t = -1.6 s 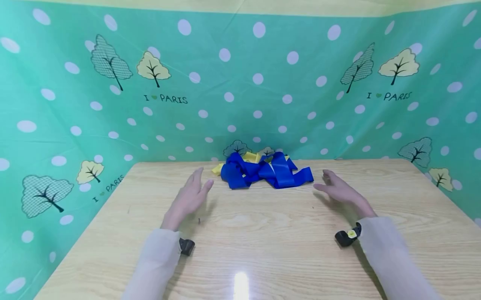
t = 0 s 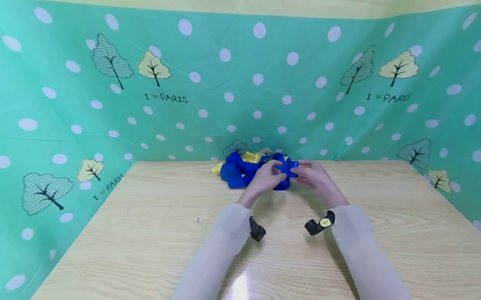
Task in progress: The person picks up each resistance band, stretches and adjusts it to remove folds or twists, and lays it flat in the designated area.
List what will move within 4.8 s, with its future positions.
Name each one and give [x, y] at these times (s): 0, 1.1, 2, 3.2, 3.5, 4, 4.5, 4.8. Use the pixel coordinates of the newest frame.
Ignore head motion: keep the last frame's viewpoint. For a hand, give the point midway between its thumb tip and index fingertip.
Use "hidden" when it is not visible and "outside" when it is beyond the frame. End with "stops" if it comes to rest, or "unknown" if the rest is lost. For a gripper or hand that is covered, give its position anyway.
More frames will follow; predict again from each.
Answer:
blue resistance band: [284, 170] [287, 158] [284, 153] [253, 167] [245, 171] [238, 178] [240, 188] [236, 194]
left hand: [282, 169] [292, 134] [256, 126] [216, 128] [207, 129] [201, 134] [202, 143] [201, 150]
right hand: [291, 168] [281, 167] [290, 156] [268, 183] [266, 190] [269, 209] [273, 223] [268, 230]

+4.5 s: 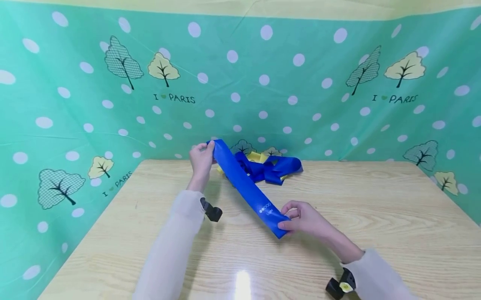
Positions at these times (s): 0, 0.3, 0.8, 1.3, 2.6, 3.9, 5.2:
blue resistance band: [246, 187] [240, 193] [232, 214] [223, 231] [211, 239] [212, 231] [210, 220]
left hand: [209, 143] [207, 149] [210, 163] [214, 173] [212, 188] [210, 180] [257, 176]
right hand: [277, 221] [273, 228] [252, 259] [223, 290] unknown

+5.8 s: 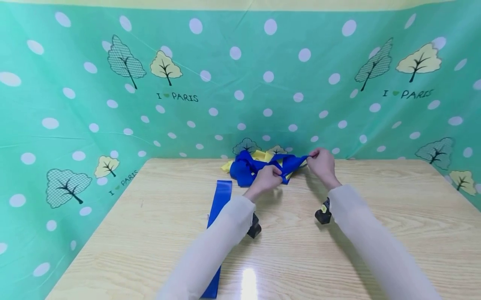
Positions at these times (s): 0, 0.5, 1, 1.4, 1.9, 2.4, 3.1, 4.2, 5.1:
blue resistance band: [289, 163] [297, 164] [301, 157] [306, 175] [306, 171] [297, 174] [283, 171] [287, 180] [285, 199]
left hand: [279, 178] [286, 176] [287, 166] [296, 173] [299, 176] [294, 166] [288, 146] [286, 134] [292, 173]
right hand: [309, 158] [315, 143] [318, 130] [317, 156] [307, 159] [301, 166] [295, 143] [292, 133] [296, 164]

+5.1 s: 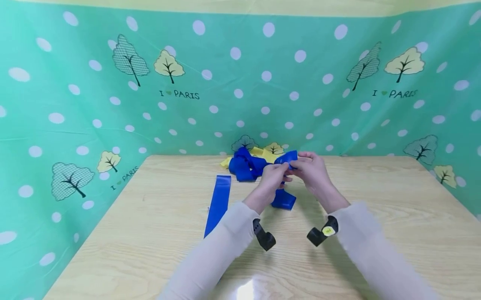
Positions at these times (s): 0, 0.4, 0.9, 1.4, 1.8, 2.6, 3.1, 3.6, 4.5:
blue resistance band: [282, 192] [282, 194] [285, 190] [287, 179] [290, 185] [284, 203] [264, 209] [247, 218] [238, 226]
left hand: [289, 167] [283, 170] [283, 189] [286, 205] [288, 218] [282, 249] [250, 261] [228, 270] [227, 288]
right hand: [292, 159] [284, 175] [285, 174] [288, 166] [292, 160] [285, 159] [271, 168] [259, 173] [239, 181]

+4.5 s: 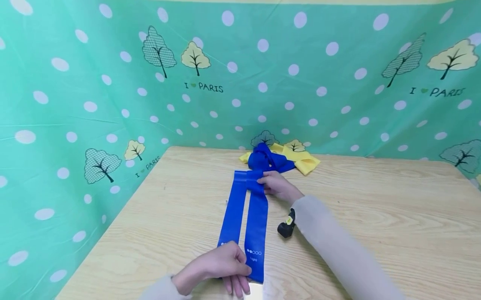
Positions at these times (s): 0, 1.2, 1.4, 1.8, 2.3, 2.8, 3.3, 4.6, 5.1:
blue resistance band: [261, 161] [261, 161] [261, 161] [261, 161] [261, 161] [261, 161] [261, 161] [267, 156] [269, 155]
left hand: [246, 283] [246, 285] [243, 289] [242, 291] [240, 286] [244, 254] [249, 200] [257, 162] [262, 160]
right hand: [259, 177] [261, 172] [260, 173] [259, 175] [259, 173] [266, 170] [268, 174] [269, 168] [273, 164]

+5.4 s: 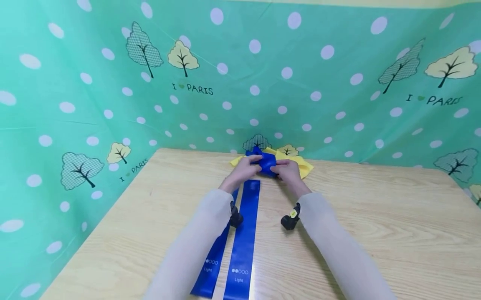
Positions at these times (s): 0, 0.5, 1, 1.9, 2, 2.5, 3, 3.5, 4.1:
blue resistance band: [266, 163] [282, 161] [283, 162] [287, 162] [286, 163] [287, 163] [289, 149] [287, 161] [285, 169]
left hand: [259, 162] [269, 165] [276, 172] [279, 167] [279, 165] [280, 157] [296, 157] [296, 168] [289, 182]
right hand: [272, 165] [292, 155] [294, 159] [297, 167] [295, 166] [294, 153] [307, 142] [297, 176] [291, 169]

